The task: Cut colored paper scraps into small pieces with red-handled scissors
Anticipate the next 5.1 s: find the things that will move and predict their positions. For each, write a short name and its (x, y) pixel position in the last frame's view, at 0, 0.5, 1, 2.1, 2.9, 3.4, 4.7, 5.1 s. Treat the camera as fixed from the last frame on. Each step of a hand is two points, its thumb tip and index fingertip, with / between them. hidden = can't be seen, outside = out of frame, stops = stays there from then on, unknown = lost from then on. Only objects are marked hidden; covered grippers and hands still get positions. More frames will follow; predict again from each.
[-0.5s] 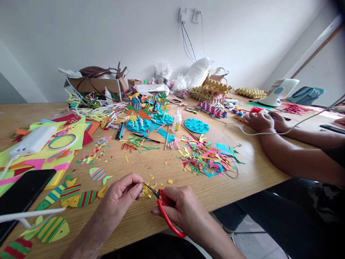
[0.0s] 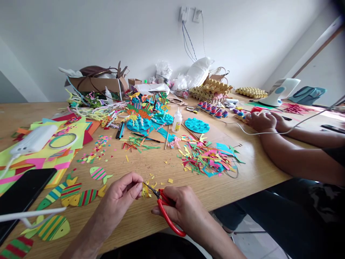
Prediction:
red-handled scissors: (163, 203) (163, 200) (160, 177) (163, 198) (162, 200) (163, 202) (171, 198) (176, 195)
left hand: (140, 183)/(143, 190) (140, 183)/(139, 191) (144, 187)/(145, 193) (143, 178)/(144, 188) (145, 182)/(146, 192) (144, 182)/(143, 193) (97, 155)/(94, 162) (91, 155)/(89, 161)
right hand: (151, 207)/(171, 211) (154, 205)/(169, 208) (155, 184)/(157, 185) (153, 198)/(167, 203) (150, 206)/(169, 208) (150, 207)/(171, 208) (164, 199)/(173, 201) (171, 196)/(178, 199)

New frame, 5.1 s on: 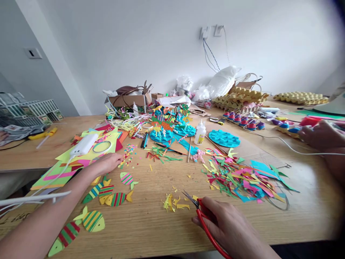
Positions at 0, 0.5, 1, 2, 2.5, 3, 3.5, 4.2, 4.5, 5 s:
red-handled scissors: (203, 216) (212, 201) (191, 194) (196, 196) (191, 184) (190, 176) (188, 175) (189, 168) (190, 184) (187, 182)
small yellow paper scrap: (195, 197) (195, 197) (192, 196) (184, 192) (178, 184) (177, 179) (174, 178) (176, 171) (173, 165) (174, 167)
left hand: (121, 161)/(120, 166) (131, 160)/(132, 163) (174, 209)/(178, 220) (187, 193)/(188, 198) (181, 180)/(179, 191) (176, 178)/(174, 186) (173, 178)/(172, 186) (177, 170)/(174, 179) (173, 162)/(172, 171) (175, 167)/(173, 175)
right hand: (196, 215)/(205, 221) (212, 199)/(210, 204) (195, 194)/(193, 194) (192, 196)/(193, 197) (179, 184)/(186, 187) (180, 181)/(183, 177) (181, 179)/(181, 176) (180, 169)/(183, 170) (182, 184)/(192, 187) (178, 183)/(192, 187)

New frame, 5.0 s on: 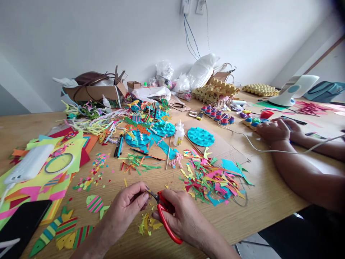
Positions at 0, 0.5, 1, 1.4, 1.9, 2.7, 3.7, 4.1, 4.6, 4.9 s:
red-handled scissors: (162, 209) (163, 207) (165, 208) (163, 208) (164, 207) (160, 196) (158, 206) stops
small yellow paper scrap: (148, 191) (148, 190) (148, 191) (149, 192) (148, 190) (151, 199) (145, 187) (145, 186) (143, 187) (142, 187)
left hand: (148, 193)/(146, 204) (147, 193)/(145, 202) (145, 193)/(146, 200) (147, 194)/(147, 202) (146, 192)/(147, 199) (148, 201)/(149, 210) (144, 187)/(144, 195) (145, 188)/(145, 197) (143, 189)/(144, 195) (142, 188)/(142, 194)
right hand: (152, 212)/(167, 214) (153, 210)/(170, 213) (154, 209)/(171, 214) (154, 211)/(167, 212) (153, 210)/(169, 213) (156, 197)/(158, 201) (146, 208)/(162, 209) (147, 207)/(165, 209) (148, 208)/(166, 210) (148, 209)/(167, 211)

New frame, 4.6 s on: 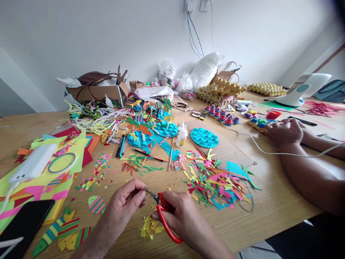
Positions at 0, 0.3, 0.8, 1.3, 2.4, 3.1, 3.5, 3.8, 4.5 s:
red-handled scissors: (162, 209) (163, 209) (162, 210) (162, 211) (163, 212) (164, 213) (164, 214) (165, 214) (175, 224)
small yellow paper scrap: (146, 189) (145, 190) (145, 190) (146, 192) (147, 194) (147, 194) (147, 194) (147, 195) (94, 175)
left hand: (145, 191)/(146, 198) (144, 191)/(144, 197) (145, 192)/(146, 199) (146, 195)/(146, 204) (145, 195)/(146, 203) (144, 195)/(144, 204) (144, 194)/(145, 200) (143, 196)/(144, 203) (93, 176)/(89, 184)
right hand: (150, 211)/(168, 214) (150, 213)/(170, 216) (149, 212)/(167, 216) (150, 213)/(168, 216) (150, 216)/(168, 218) (152, 215)/(171, 220) (154, 216)/(171, 222) (154, 215)/(171, 223) (171, 224)/(177, 226)

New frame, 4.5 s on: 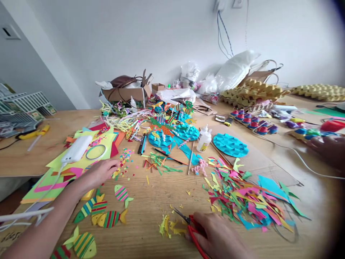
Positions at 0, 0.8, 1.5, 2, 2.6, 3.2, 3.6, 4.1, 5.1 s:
red-handled scissors: (193, 229) (223, 221) (243, 242) (272, 210) (245, 195) (265, 183) (213, 199) (215, 212) (204, 237)
long yellow paper strip: hidden hidden hidden hidden hidden hidden (201, 195) (175, 187) (198, 196)
left hand: (119, 167)/(116, 174) (152, 239)/(163, 241) (165, 199)/(166, 209) (175, 213)/(180, 227) (182, 217)/(189, 226) (178, 206)/(180, 209) (208, 198)/(204, 198) (172, 194)/(169, 199) (196, 205)/(195, 211)
right hand: (189, 228)/(195, 233) (214, 217)/(223, 226) (241, 241)/(244, 252) (268, 209)/(266, 210) (246, 194)/(242, 193) (256, 184)/(258, 185) (211, 196)/(217, 202) (199, 207)/(207, 215) (189, 230)/(206, 243)

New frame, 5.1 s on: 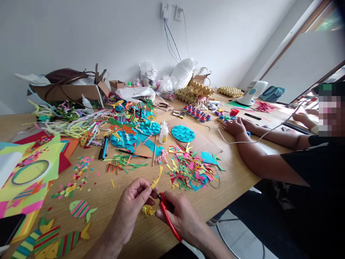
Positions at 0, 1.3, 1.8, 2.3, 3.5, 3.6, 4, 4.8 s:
red-handled scissors: (164, 210) (165, 211) (164, 213) (163, 212) (155, 189) (154, 200) (147, 207) (149, 189)
long yellow paper strip: (156, 180) (151, 191) (146, 192) (143, 192) (141, 189) (134, 185) (131, 183) (137, 189)
left hand: (155, 188)/(155, 193) (152, 191)/(150, 195) (151, 192)/(148, 194) (150, 193)/(148, 197) (142, 194)/(138, 205) (137, 188)/(135, 199) (136, 185)/(138, 192) (144, 193)/(140, 204)
right hand: (152, 210)/(166, 214) (152, 211)/(169, 216) (153, 213)/(169, 218) (153, 212)/(168, 219) (145, 194)/(151, 195) (142, 199)/(151, 201) (141, 205)/(147, 206) (144, 192)/(147, 193)

